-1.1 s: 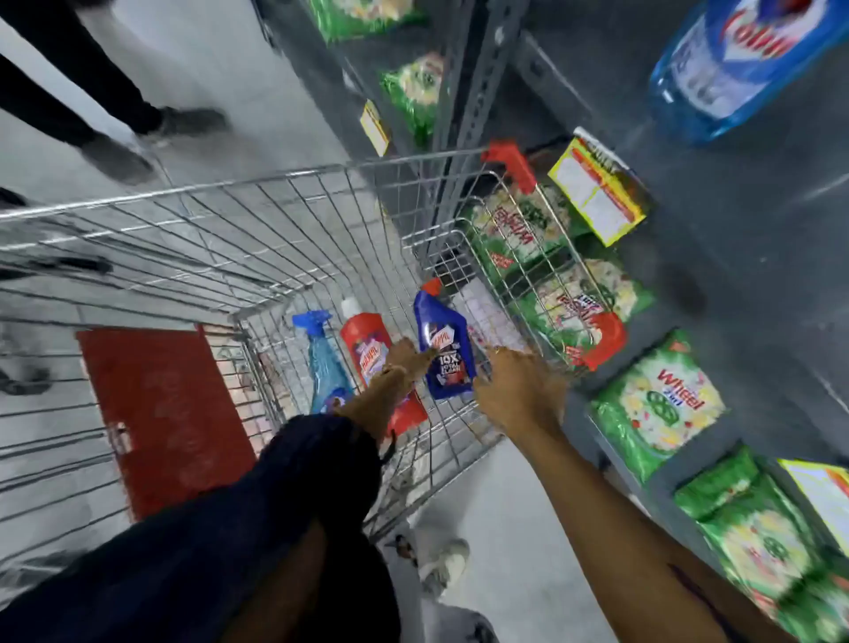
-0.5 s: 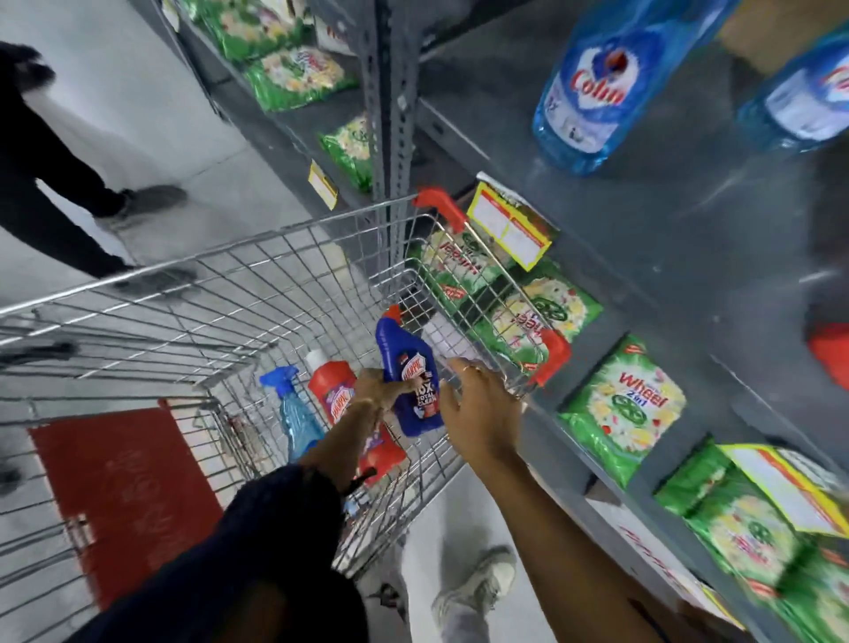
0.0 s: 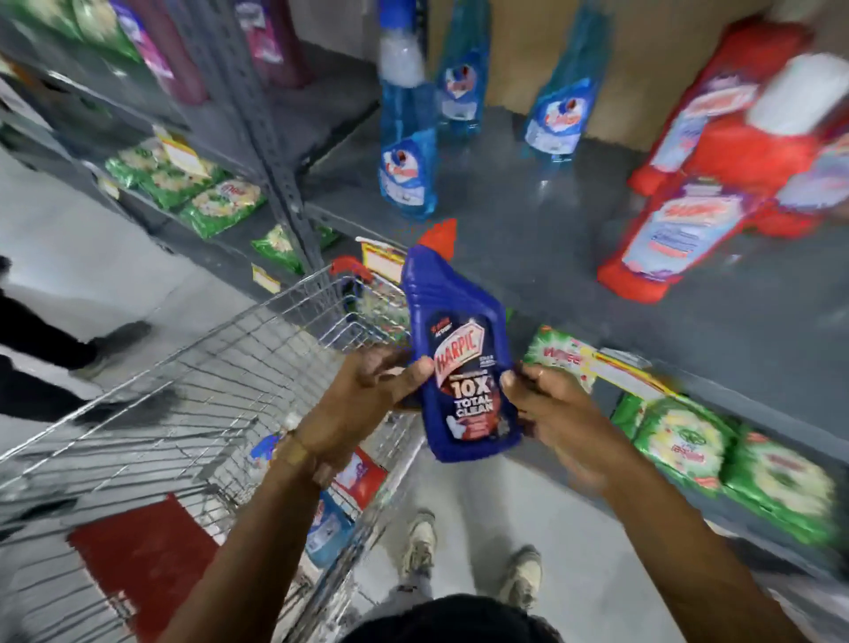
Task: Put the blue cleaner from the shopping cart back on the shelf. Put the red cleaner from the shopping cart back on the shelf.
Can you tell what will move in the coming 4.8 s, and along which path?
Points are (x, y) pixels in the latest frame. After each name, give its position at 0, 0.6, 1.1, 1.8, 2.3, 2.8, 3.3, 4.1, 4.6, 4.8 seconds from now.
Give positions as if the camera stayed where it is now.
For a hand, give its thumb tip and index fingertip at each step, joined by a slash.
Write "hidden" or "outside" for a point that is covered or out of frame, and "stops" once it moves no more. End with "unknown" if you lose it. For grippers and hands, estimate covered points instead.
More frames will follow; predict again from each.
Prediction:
blue Harpic toilet cleaner bottle: (460, 355) outside outside outside stops
red Harpic bathroom cleaner bottle: (356, 476) (356, 476) (356, 476) (356, 476) (356, 476) (342, 457) (330, 408) (721, 458) outside outside
left hand: (431, 364)/(440, 361) outside outside outside (304, 453)/(305, 468) (344, 458)/(341, 471) (327, 422)/(310, 415) (742, 478)/(735, 456) outside outside
right hand: (501, 381)/(482, 380) outside outside outside (342, 413)/(343, 412) (352, 403)/(353, 402) (368, 383)/(365, 382) (804, 510)/(782, 493) outside outside

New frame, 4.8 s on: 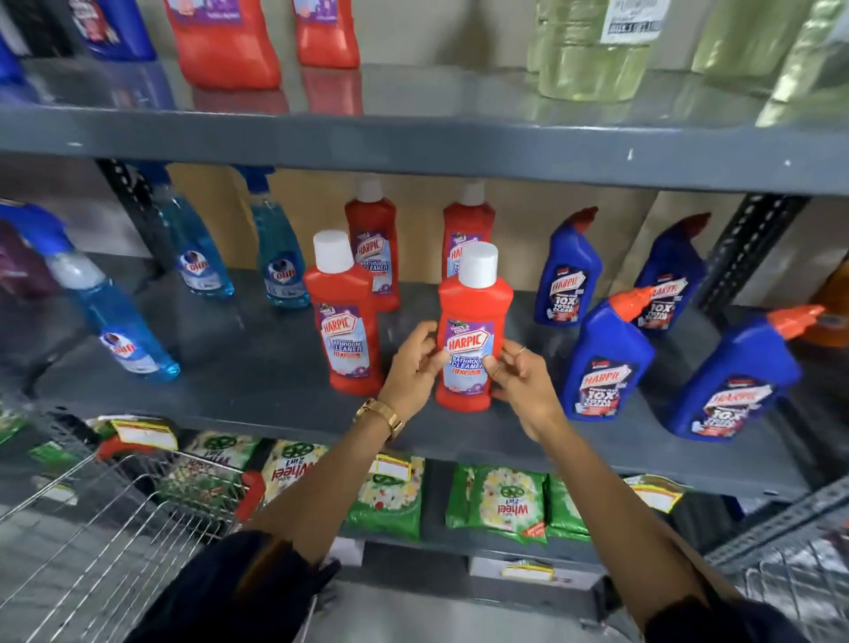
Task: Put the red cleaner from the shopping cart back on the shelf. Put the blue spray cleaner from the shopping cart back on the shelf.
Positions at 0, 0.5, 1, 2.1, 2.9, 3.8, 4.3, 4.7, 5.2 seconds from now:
blue Colin spray bottle: outside outside outside outside (195, 459) (243, 326) (231, 308) stops
left hand: (449, 351)/(449, 334) (437, 375)/(428, 346) (105, 602)/(114, 594) outside (150, 512)/(160, 478) (216, 369)/(222, 346) (235, 367)/(190, 342) (283, 373)/(208, 338) (333, 394)/(266, 358)
right hand: (481, 357)/(476, 338) (486, 376)/(499, 356) (127, 564)/(140, 567) (86, 634)/(91, 631) (229, 499)/(212, 486) (266, 372)/(259, 351) (282, 365)/(279, 362) (414, 371)/(490, 363) (462, 373)/(535, 374)

